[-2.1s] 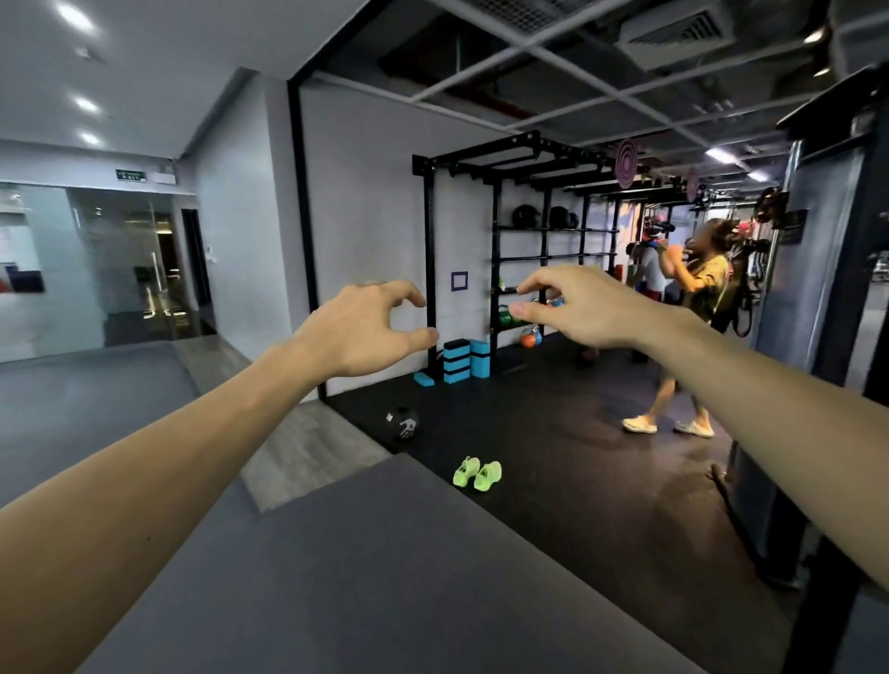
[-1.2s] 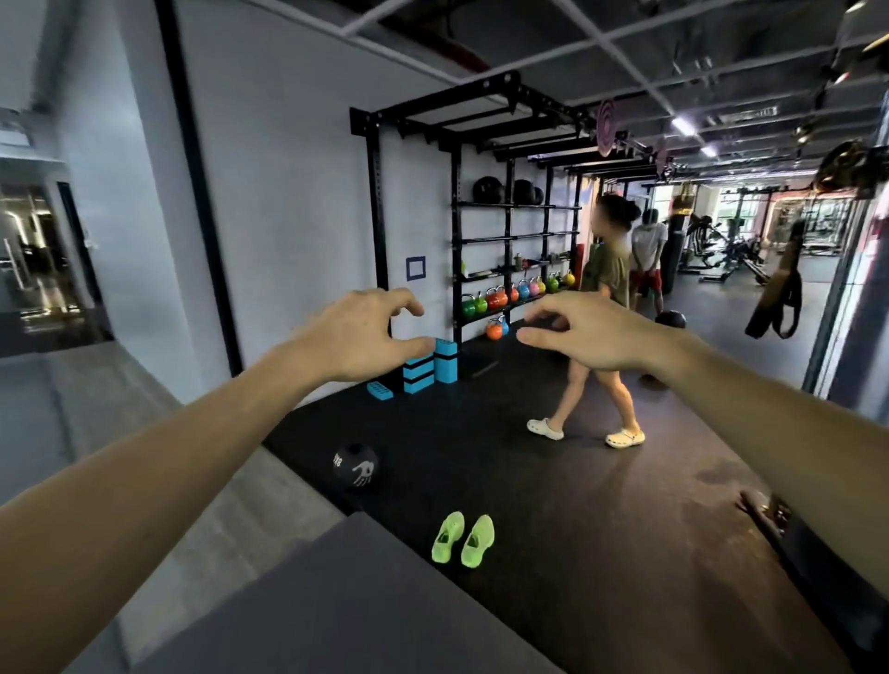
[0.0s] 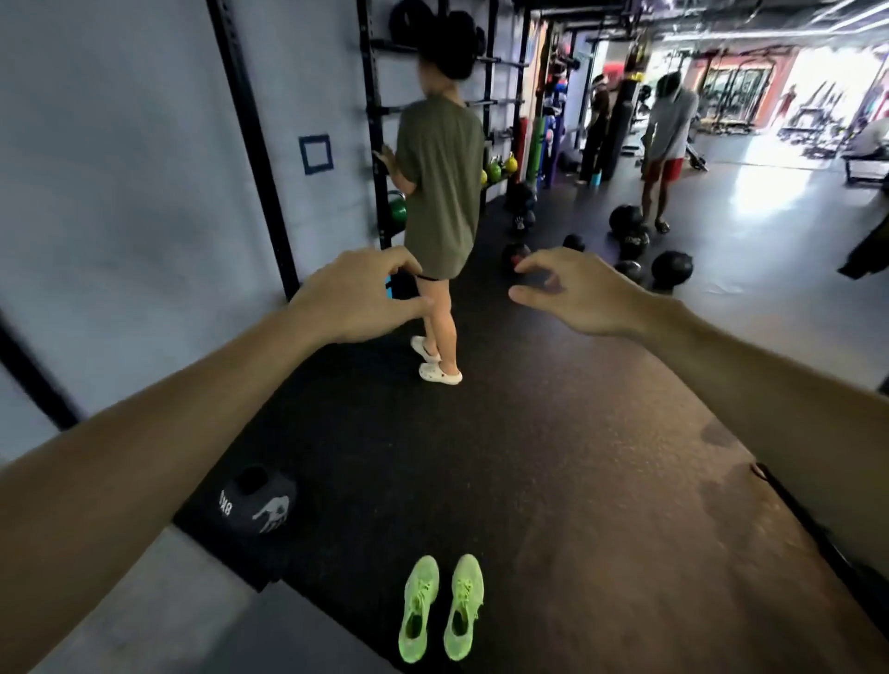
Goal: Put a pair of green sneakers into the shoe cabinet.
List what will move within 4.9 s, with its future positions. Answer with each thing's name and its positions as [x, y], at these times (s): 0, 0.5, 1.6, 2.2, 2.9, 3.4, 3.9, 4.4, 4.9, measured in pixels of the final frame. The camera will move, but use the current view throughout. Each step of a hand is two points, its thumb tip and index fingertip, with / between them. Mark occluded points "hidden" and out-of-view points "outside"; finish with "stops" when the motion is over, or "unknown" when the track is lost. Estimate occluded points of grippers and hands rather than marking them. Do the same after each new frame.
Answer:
neon green sneaker (left foot): [418, 607] [418, 607] [418, 607] [420, 597] [433, 475] [453, 292] [491, 116] [625, 26] hidden
neon green sneaker (right foot): [464, 606] [464, 606] [464, 606] [466, 599] [481, 479] [511, 296] [582, 110] [814, 3] hidden
left hand: [437, 301]/[425, 269] [440, 339]/[431, 322] [433, 601]/[428, 587] [410, 643]/[416, 632] [435, 514]/[433, 514] [452, 332]/[454, 329] [485, 186]/[481, 174] [601, 143]/[591, 124] unknown
right hand: [511, 287]/[514, 266] [477, 332]/[480, 323] [449, 592]/[454, 585] [446, 645]/[455, 645] [465, 521]/[469, 523] [490, 342]/[495, 343] [542, 179]/[555, 185] [698, 131]/[722, 142] unknown

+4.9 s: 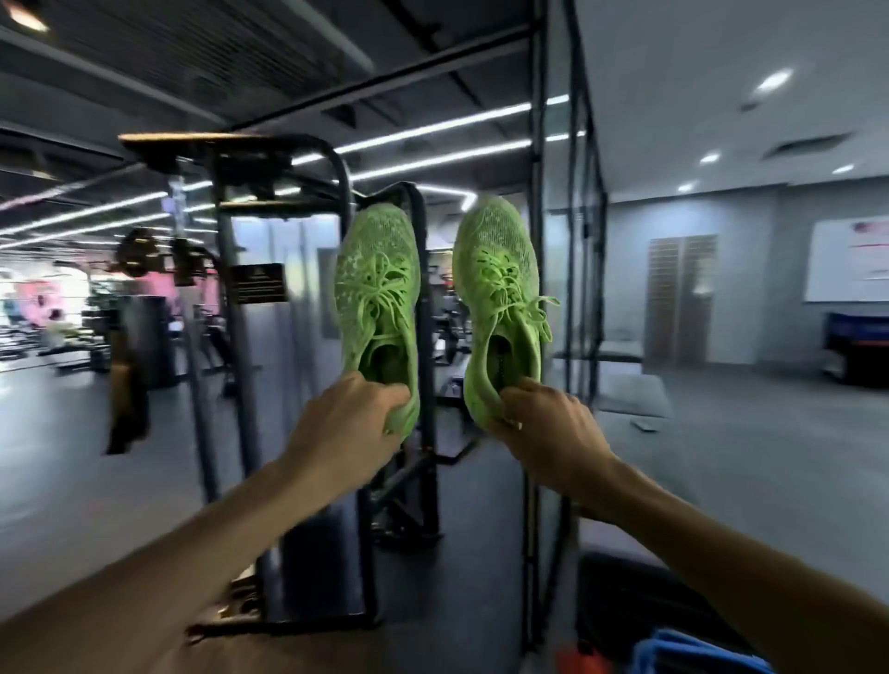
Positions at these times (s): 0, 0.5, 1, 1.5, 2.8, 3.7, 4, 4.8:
neon green sneaker (left foot): [379, 313] outside outside outside outside outside outside [816, 285]
neon green sneaker (right foot): [500, 308] outside outside outside outside outside outside [812, 286]
left hand: [400, 419]/[392, 417] outside outside outside outside outside outside [812, 302]/[821, 299]
right hand: [487, 413]/[501, 415] outside outside outside outside outside outside [818, 302]/[820, 302]

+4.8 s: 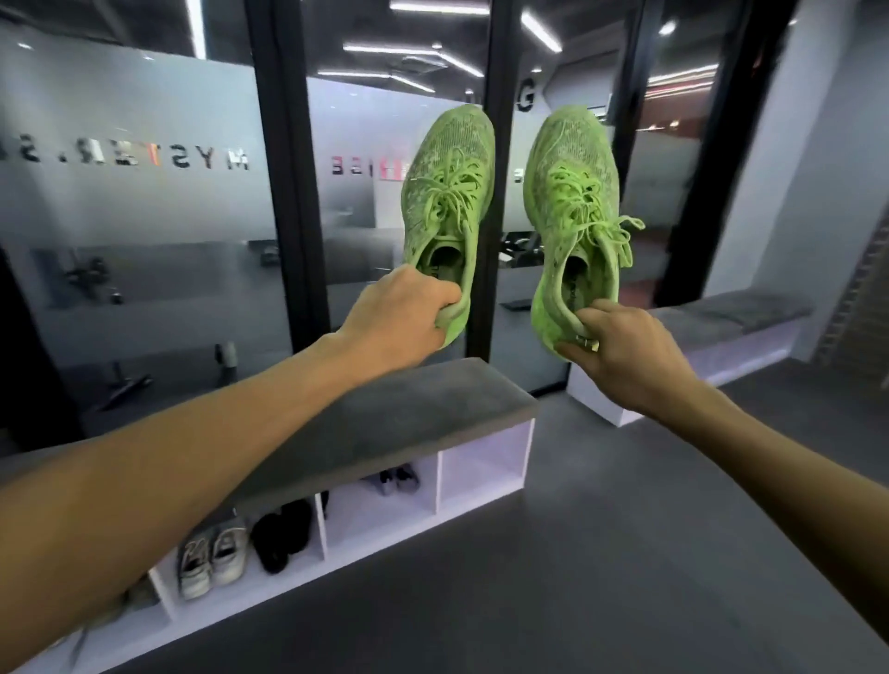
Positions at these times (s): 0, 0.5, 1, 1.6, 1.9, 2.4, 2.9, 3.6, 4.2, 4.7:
neon green sneaker (left foot): [447, 218] [404, 218] [375, 285] [376, 421] [379, 480] [379, 525] [364, 521] [349, 503] [345, 504] [349, 498]
neon green sneaker (right foot): [574, 225] [494, 213] [428, 282] [412, 413] [411, 467] [407, 511] [392, 508] [371, 495] stops
left hand: [435, 321]/[432, 323] [416, 298]/[417, 292] [385, 345]/[387, 341] [385, 463]/[386, 462] [388, 520]/[389, 519] [385, 557]/[385, 558] [369, 545]/[372, 545] [355, 525]/[358, 521] [355, 521]/[352, 509] [370, 512]/[362, 500]
right hand: [558, 340]/[587, 344] [493, 296]/[514, 297] [432, 342]/[446, 343] [415, 454]/[424, 453] [417, 510]/[422, 509] [413, 546]/[418, 546] [396, 536]/[400, 536] [375, 518]/[377, 516] [365, 517]/[367, 505] [369, 503]/[369, 491]

